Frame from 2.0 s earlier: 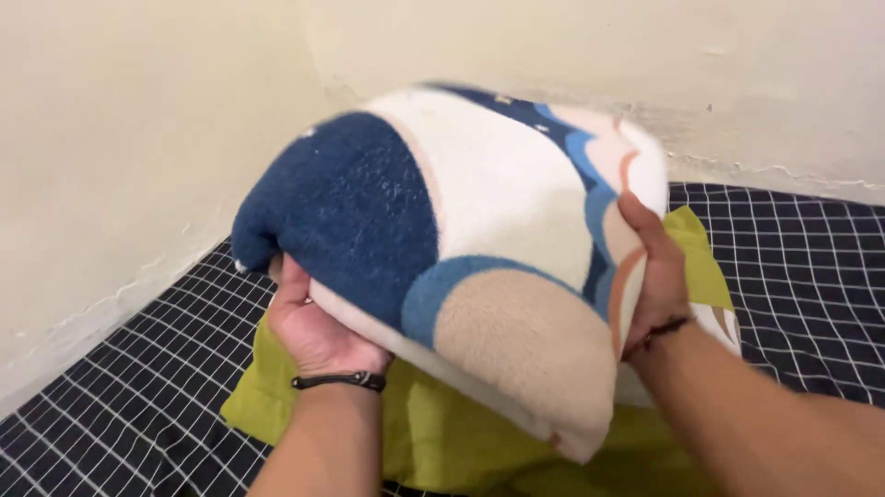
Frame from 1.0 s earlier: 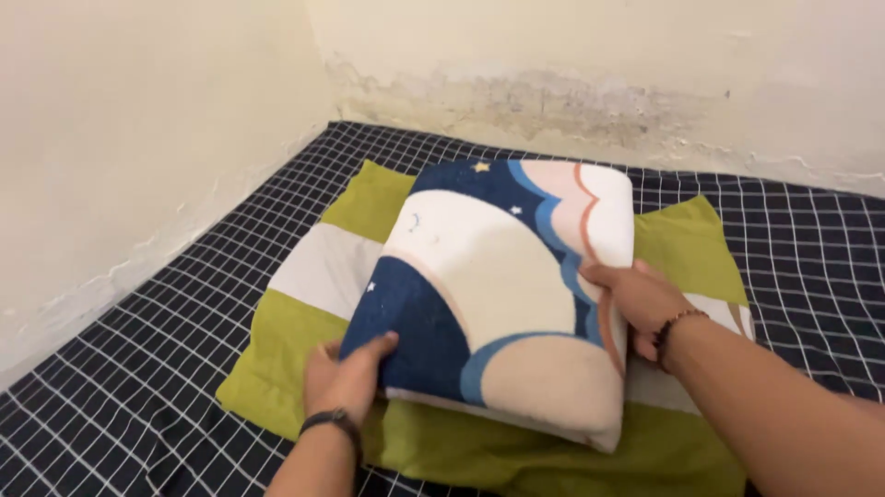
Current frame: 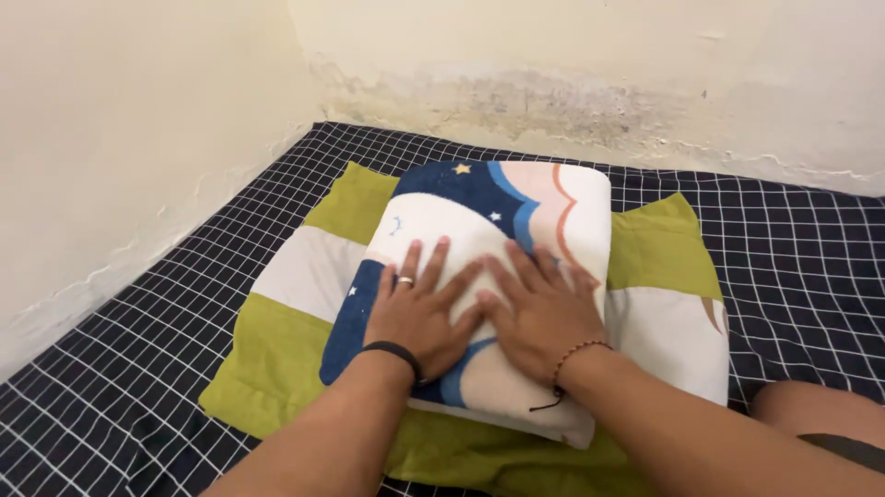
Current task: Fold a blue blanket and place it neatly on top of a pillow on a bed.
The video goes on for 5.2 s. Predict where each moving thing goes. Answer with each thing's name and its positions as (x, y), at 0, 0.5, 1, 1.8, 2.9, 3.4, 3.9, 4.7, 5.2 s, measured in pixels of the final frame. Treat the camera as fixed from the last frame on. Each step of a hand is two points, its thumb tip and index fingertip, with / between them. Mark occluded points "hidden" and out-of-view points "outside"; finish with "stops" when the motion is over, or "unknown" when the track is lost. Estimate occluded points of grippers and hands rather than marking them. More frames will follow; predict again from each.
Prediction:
folded blue moon-print blanket: (481, 287) (480, 290) (490, 286) (471, 291) (464, 297) (458, 297) (458, 290) stops
left hand: (483, 309)/(477, 259) (422, 318)/(420, 262) (452, 282)/(436, 243) (390, 332)/(340, 308) (377, 276)/(377, 299) (369, 296)/(328, 296) (365, 295)/(328, 284) (325, 312)/(295, 330) (311, 303)/(280, 318)
right hand: (483, 306)/(483, 259) (497, 287)/(522, 238) (495, 309)/(512, 255) (538, 366)/(583, 301) (536, 238)/(526, 258) (555, 214)/(594, 184) (519, 219)/(530, 187) (581, 275)/(592, 246) (666, 294)/(655, 323)

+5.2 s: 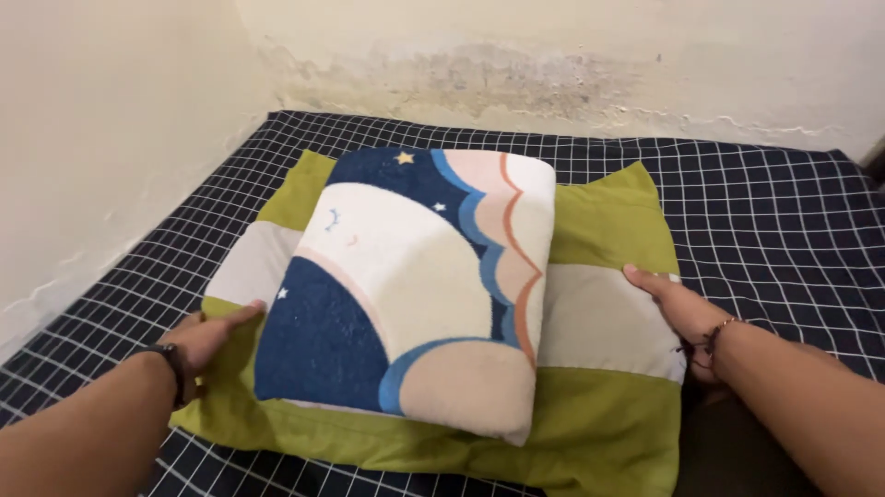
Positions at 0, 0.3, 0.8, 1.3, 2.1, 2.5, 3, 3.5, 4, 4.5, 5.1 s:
folded blue moon-print blanket: (415, 279) (414, 288) (386, 270) (401, 273) (409, 272) (411, 271) (412, 273) (408, 270) (400, 277) (418, 270) (405, 283)
green pillow with white stripe: (422, 447) (426, 455) (415, 445) (413, 436) (439, 434) (433, 436) (422, 432) (422, 432) (422, 432) (437, 439) (420, 449)
left hand: (264, 308)/(235, 325) (284, 309)/(265, 350) (217, 274)/(207, 278) (225, 341)/(188, 354) (331, 321)/(350, 324) (338, 315)/(339, 334) (357, 317)/(369, 338) (359, 325)/(341, 343) (310, 293)/(300, 312) (288, 276)/(273, 305) (224, 351)/(225, 355)
right hand: (626, 272)/(620, 300) (630, 280)/(609, 308) (626, 242)/(617, 240) (607, 270)/(610, 294) (613, 321)/(613, 346) (607, 339)/(592, 351) (423, 260)/(465, 182) (457, 292)/(461, 238) (508, 235)/(517, 262) (610, 286)/(590, 318) (611, 355)/(593, 350)

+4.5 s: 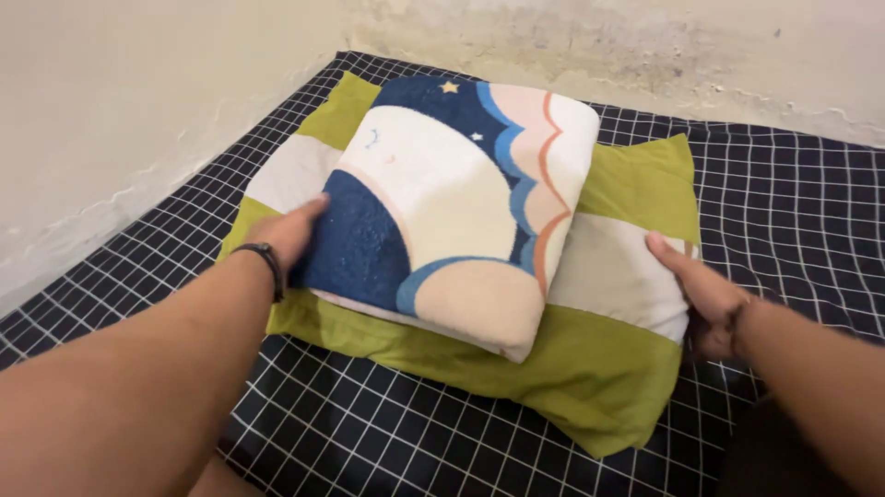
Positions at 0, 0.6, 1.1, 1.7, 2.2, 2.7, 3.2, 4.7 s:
folded blue moon-print blanket: (449, 210) (435, 218) (461, 221) (461, 212) (445, 217) (431, 213) stops
green pillow with white stripe: (449, 364) (432, 371) (444, 363) (422, 358) stops
left hand: (324, 199)/(309, 229) (263, 266)/(263, 271) (276, 299)/(285, 295) (409, 223)/(380, 172) (387, 216)/(324, 198) (445, 266)/(412, 205) (480, 190)/(476, 142) (446, 185)/(425, 131)
right hand: (645, 239)/(619, 276) (634, 309)/(617, 306) (661, 281)/(645, 293) (461, 250)/(457, 200) (472, 188)/(496, 141) (487, 147)/(497, 115) (499, 181)/(516, 127) (536, 154)/(552, 135)

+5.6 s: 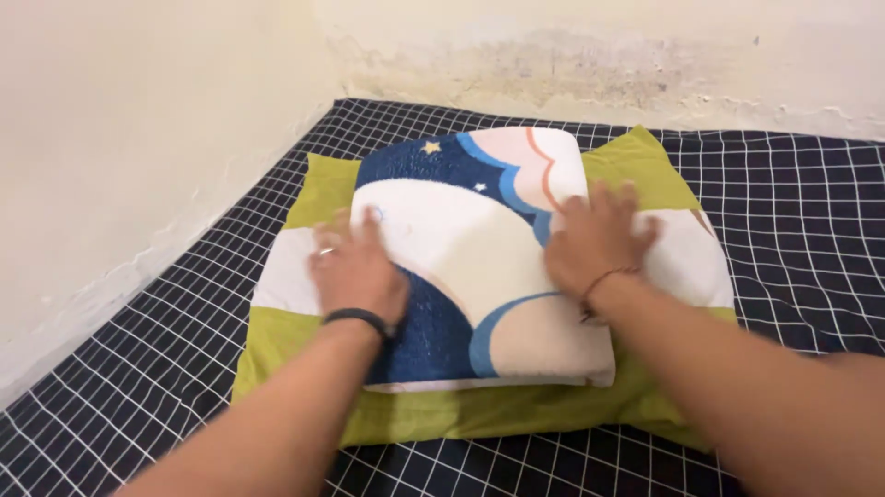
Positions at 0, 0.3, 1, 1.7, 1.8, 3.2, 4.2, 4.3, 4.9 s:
folded blue moon-print blanket: (477, 260) (477, 260) (459, 241) (549, 128) (566, 221) (572, 229) (558, 240) (521, 227) (403, 272)
left hand: (386, 259)/(365, 206) (479, 305)/(466, 251) (352, 227)/(388, 240) (417, 184)/(437, 177) (464, 237)/(477, 237) (619, 310)/(583, 209) (456, 233)/(471, 241) (420, 209)/(440, 215) (334, 247)/(260, 208)
right hand: (563, 241)/(567, 212) (493, 304)/(484, 250) (567, 247)/(530, 266) (690, 168)/(658, 171) (673, 244)/(646, 253) (555, 180)/(563, 142) (657, 260)/(625, 269) (627, 250)/(594, 251) (432, 220)/(469, 152)

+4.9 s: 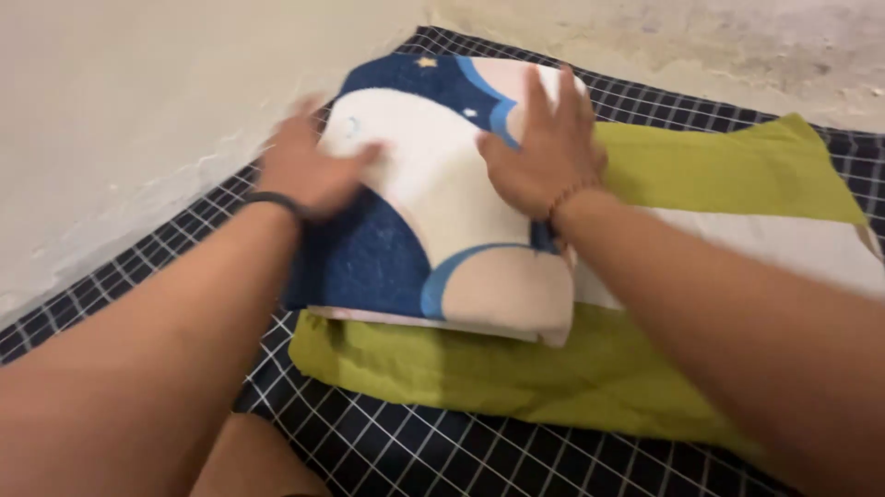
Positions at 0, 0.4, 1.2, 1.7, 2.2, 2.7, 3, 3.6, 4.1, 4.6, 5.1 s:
folded blue moon-print blanket: (445, 196) (477, 198) (445, 180) (552, 122) (570, 170) (577, 193) (575, 198) (565, 198) (565, 198) (577, 194) (594, 194)
left hand: (380, 155)/(312, 104) (486, 211)/(439, 137) (345, 167)/(364, 196) (426, 140)/(453, 128) (458, 157)/(465, 137) (459, 189)/(468, 174) (468, 225)/(471, 208) (362, 229)/(324, 219) (415, 170)/(364, 149) (499, 216)/(489, 224) (489, 180)/(463, 117)
right hand: (486, 141)/(541, 71) (468, 155)/(490, 110) (546, 186)/(507, 212) (691, 148)/(635, 161) (692, 187)/(652, 191) (722, 210)/(681, 213) (688, 324)/(714, 249) (758, 291)/(796, 298) (762, 252)/(881, 190) (645, 205)/(679, 167) (555, 224)/(560, 180)

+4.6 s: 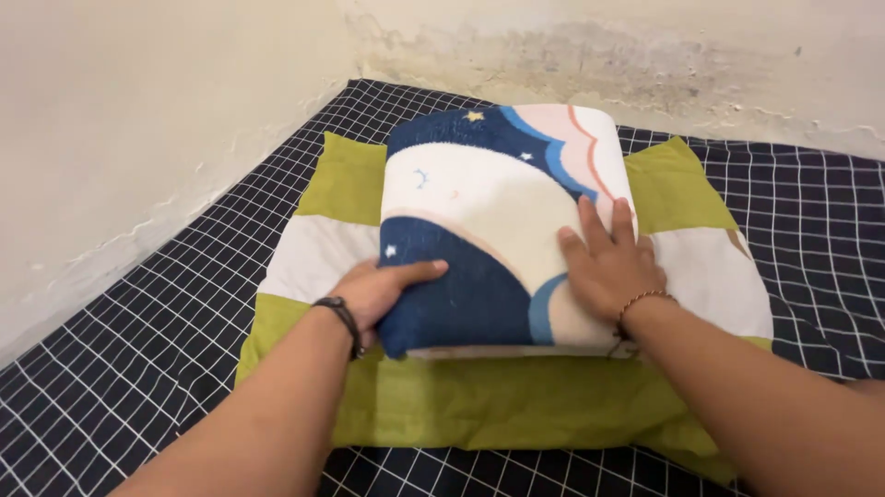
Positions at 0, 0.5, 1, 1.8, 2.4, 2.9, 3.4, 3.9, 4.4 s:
left hand: (439, 257)/(432, 266) (428, 227)/(398, 173) (500, 252)/(478, 200) (490, 199)/(432, 129) (499, 197)/(435, 127) (510, 258)/(502, 199) (417, 276)/(382, 236) (482, 306)/(479, 248) (375, 319)/(355, 295)
right hand: (563, 236)/(585, 201) (490, 260)/(490, 221) (574, 171)/(590, 156) (494, 165)/(556, 126) (531, 163)/(538, 138) (507, 212)/(510, 178) (582, 258)/(597, 220) (521, 302)/(515, 251) (595, 297)/(603, 253)

